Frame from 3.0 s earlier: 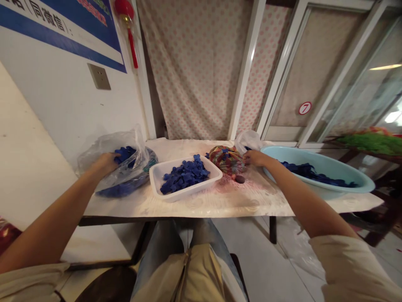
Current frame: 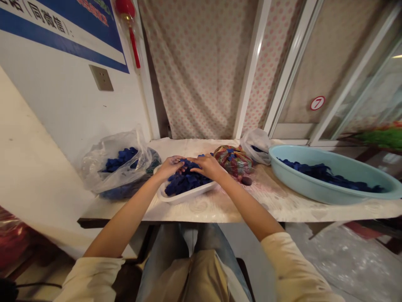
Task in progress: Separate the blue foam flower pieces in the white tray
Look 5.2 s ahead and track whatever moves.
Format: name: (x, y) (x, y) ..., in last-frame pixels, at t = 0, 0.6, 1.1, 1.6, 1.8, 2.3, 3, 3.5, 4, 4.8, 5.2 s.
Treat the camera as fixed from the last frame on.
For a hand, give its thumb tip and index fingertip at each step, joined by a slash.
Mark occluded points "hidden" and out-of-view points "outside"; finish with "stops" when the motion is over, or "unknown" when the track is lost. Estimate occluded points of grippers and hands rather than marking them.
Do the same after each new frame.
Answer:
stack of blue foam flowers: (185, 162) (184, 153) (186, 155) (189, 158) (187, 157) (190, 159) (188, 158) (188, 158) (187, 159) (190, 159) (190, 160)
left hand: (188, 163)/(187, 161) (187, 154)/(185, 152) (187, 153)/(186, 153) (188, 156)/(188, 157) (187, 155)/(186, 155) (188, 156)/(188, 157) (187, 155)/(186, 153) (187, 156)/(186, 154) (182, 158)/(187, 160) (189, 161)/(189, 165) (187, 157)/(189, 159)
right hand: (191, 171)/(188, 160) (186, 169)/(189, 156) (188, 163)/(194, 162) (191, 160)/(192, 162) (188, 167)/(193, 160) (189, 164)/(194, 165) (212, 188)/(216, 180) (205, 168)/(206, 171) (189, 161)/(189, 165) (190, 158)/(194, 164) (192, 160)/(200, 167)

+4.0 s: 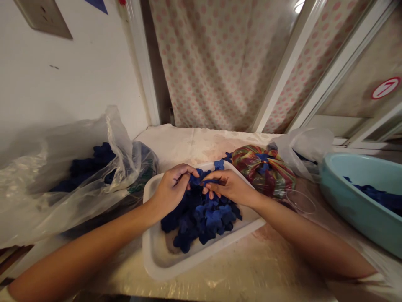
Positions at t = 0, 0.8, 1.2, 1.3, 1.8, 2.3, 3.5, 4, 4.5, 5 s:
stack of blue foam flowers: (198, 177) (204, 178) (204, 179) (200, 176) (204, 178) (205, 178) (204, 179) (206, 180) (206, 181) (200, 178)
left hand: (190, 174)/(198, 177) (203, 182)/(201, 187) (198, 175)/(202, 176) (195, 173)/(200, 171) (205, 182)/(205, 178) (205, 178)/(203, 181) (206, 181)/(201, 189) (207, 186)/(204, 192) (205, 182)/(198, 191) (200, 172)/(194, 183)
right hand: (203, 185)/(202, 187) (206, 179)/(210, 187) (207, 180)/(221, 194) (205, 183)/(210, 189) (204, 182)/(214, 184) (209, 177)/(214, 188) (215, 176)/(215, 172) (211, 175)/(215, 181) (214, 171)/(216, 179) (214, 170)/(219, 182)

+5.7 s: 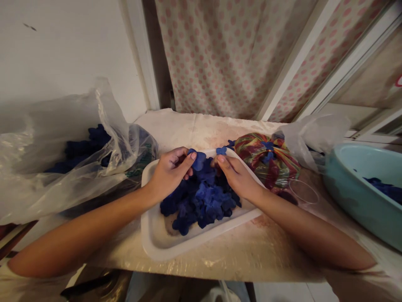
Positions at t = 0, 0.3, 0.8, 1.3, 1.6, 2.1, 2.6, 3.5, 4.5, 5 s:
stack of blue foam flowers: (197, 160) (206, 167) (204, 163) (204, 166) (207, 166) (201, 166) (206, 164) (202, 163) (206, 166) (206, 164)
left hand: (198, 154)/(191, 166) (208, 169)/(203, 177) (203, 161)/(197, 170) (201, 160)/(196, 173) (209, 174)/(204, 176) (201, 163)/(198, 172) (208, 173)/(204, 177) (202, 161)/(193, 171) (208, 171)/(207, 179) (204, 164)/(199, 176)
right hand: (216, 157)/(221, 173) (207, 169)/(216, 172) (218, 157)/(216, 163) (212, 174)/(207, 172) (207, 179)/(212, 180) (208, 176)/(203, 164) (210, 173)/(208, 172) (212, 171)/(205, 164) (213, 171)/(216, 176) (224, 156)/(227, 154)

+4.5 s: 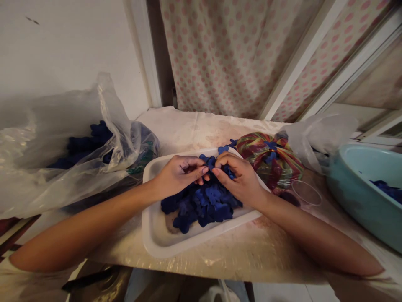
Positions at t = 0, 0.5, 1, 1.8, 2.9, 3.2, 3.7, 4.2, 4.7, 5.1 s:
stack of blue foam flowers: (209, 164) (209, 163) (213, 166) (208, 167) (203, 167) (203, 167) (200, 170) (202, 169) (209, 166) (210, 166)
blue foam flower: hidden hidden hidden hidden (226, 158) (223, 167) hidden hidden hidden hidden
left hand: (211, 170)/(209, 178) (206, 163)/(201, 175) (208, 169)/(207, 171) (215, 180)/(207, 185) (205, 168)/(199, 174) (208, 167)/(203, 173) (210, 171)/(205, 176) (210, 172)/(207, 175) (211, 174)/(209, 177) (213, 178)/(210, 178)
right hand: (215, 170)/(218, 175) (227, 155)/(230, 153) (218, 162)/(217, 170) (217, 174)/(226, 181) (234, 147)/(233, 161) (223, 152)/(232, 167) (217, 159)/(219, 152) (217, 163)/(220, 163) (215, 167)/(220, 175) (214, 169)/(221, 178)

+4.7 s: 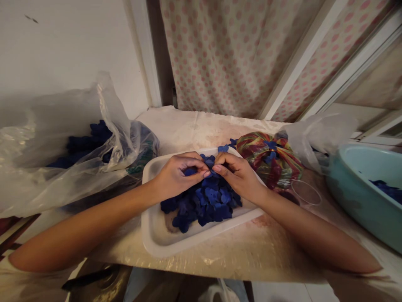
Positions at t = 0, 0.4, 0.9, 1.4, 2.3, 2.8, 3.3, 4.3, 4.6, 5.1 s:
stack of blue foam flowers: (208, 165) (209, 166) (209, 165) (208, 164) (196, 147) (200, 152) (204, 157) (205, 159) (207, 161) (208, 154)
left hand: (211, 174)/(209, 176) (212, 177)/(209, 177) (212, 174)/(209, 178) (207, 169)/(208, 171) (194, 151)/(192, 155) (200, 155)/(199, 159) (202, 160)/(201, 166) (204, 161)/(202, 169) (207, 165)/(204, 171) (202, 157)/(199, 164)
right hand: (214, 166)/(219, 174) (214, 168)/(220, 178) (215, 166)/(223, 177) (214, 161)/(217, 171) (230, 149)/(237, 162) (217, 158)/(225, 152) (228, 153)/(220, 150) (231, 152)/(218, 158) (215, 160)/(217, 164) (230, 146)/(237, 161)

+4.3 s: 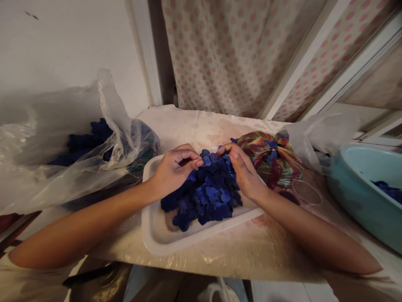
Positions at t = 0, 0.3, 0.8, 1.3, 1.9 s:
left hand: (205, 160)/(202, 168) (208, 164)/(205, 170) (202, 156)/(200, 163) (201, 156)/(197, 162) (204, 160)/(201, 166)
right hand: (232, 151)/(218, 157) (216, 159)/(218, 164) (231, 145)/(238, 160) (240, 146)/(237, 151) (234, 147)/(235, 153)

